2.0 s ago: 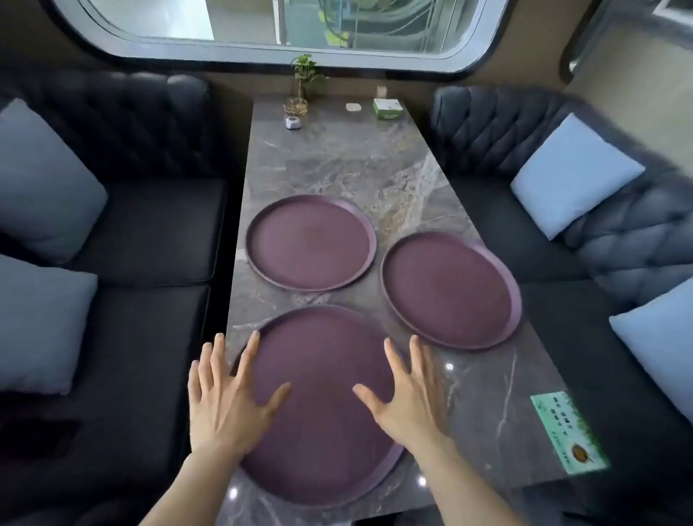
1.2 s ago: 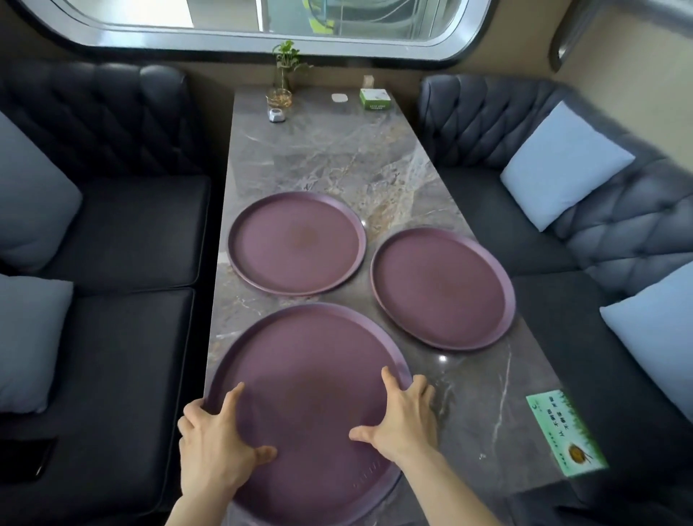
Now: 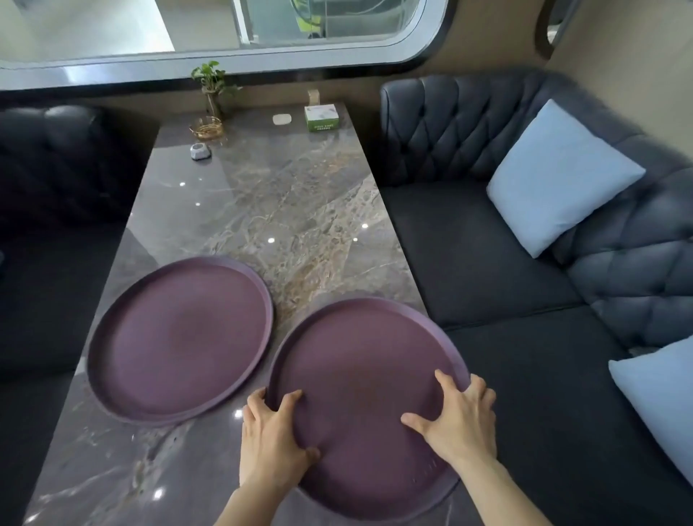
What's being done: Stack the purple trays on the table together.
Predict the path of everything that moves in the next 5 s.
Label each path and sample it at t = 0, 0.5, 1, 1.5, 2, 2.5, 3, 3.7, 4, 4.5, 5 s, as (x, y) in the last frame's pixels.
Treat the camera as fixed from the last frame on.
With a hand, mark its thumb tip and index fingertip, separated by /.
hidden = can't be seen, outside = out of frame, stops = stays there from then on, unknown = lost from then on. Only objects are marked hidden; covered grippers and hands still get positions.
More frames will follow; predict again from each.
round purple tray: (368, 407) (364, 406) (375, 400) (413, 390) (413, 390) (413, 390) hidden hidden hidden hidden hidden
round purple tray: (180, 339) (180, 339) (180, 339) (180, 338) (181, 348) (239, 345) (357, 399) (358, 404) (303, 435) (291, 451) (272, 405)
left hand: (325, 453)/(301, 390) (344, 448)/(304, 381) (289, 424)/(279, 400) (114, 359)/(83, 345) (98, 367)/(57, 358) (135, 348)/(107, 345) (263, 419)/(255, 389) (286, 424)/(256, 398) (234, 491)/(189, 480) (193, 439)/(171, 456) (144, 407)/(122, 405)
right hand: (399, 413)/(441, 367) (393, 408)/(430, 360) (382, 400)/(408, 366) (222, 337)/(248, 310) (217, 335)/(267, 309) (309, 309)/(341, 306) (426, 387)/(466, 378) (451, 404)/(461, 371) (398, 405)/(399, 367) (374, 425)/(392, 431) (371, 352)/(377, 349)

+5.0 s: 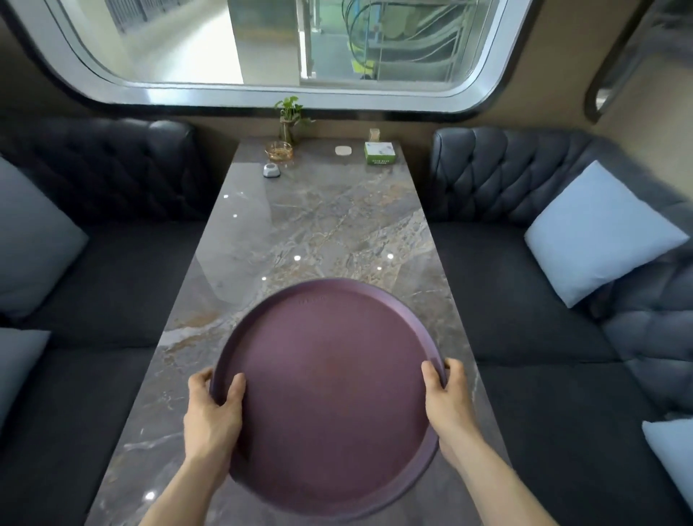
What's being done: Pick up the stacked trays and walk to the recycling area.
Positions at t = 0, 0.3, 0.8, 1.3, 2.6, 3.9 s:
round purple tray: (330, 397) (333, 355) (280, 324) (385, 498) hidden hidden
left hand: (239, 375)/(218, 371) (224, 326)/(192, 299) (124, 267)/(92, 231) (210, 335)/(194, 272) unknown
right hand: (429, 361)/(432, 360) (451, 318)/(459, 296) (476, 284)/(493, 251) outside unknown

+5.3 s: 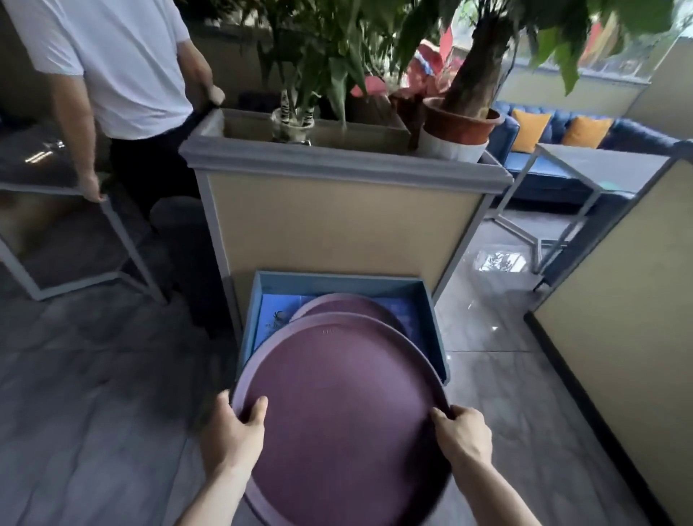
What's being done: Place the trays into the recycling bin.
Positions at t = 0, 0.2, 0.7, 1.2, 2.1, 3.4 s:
round purple tray: (341, 423) (346, 403) (351, 364) (349, 354) (347, 351) (348, 346)
left hand: (262, 398)/(232, 392) (276, 380)/(250, 379) (307, 359)/(272, 355) (311, 350)/(275, 345) (310, 346)/(278, 337) (353, 383)/(327, 329)
right hand: (434, 411)/(434, 419) (428, 393)/(426, 399) (412, 350)/(412, 357) (402, 338)/(411, 346) (392, 353)/(409, 347) (369, 387)/(383, 333)

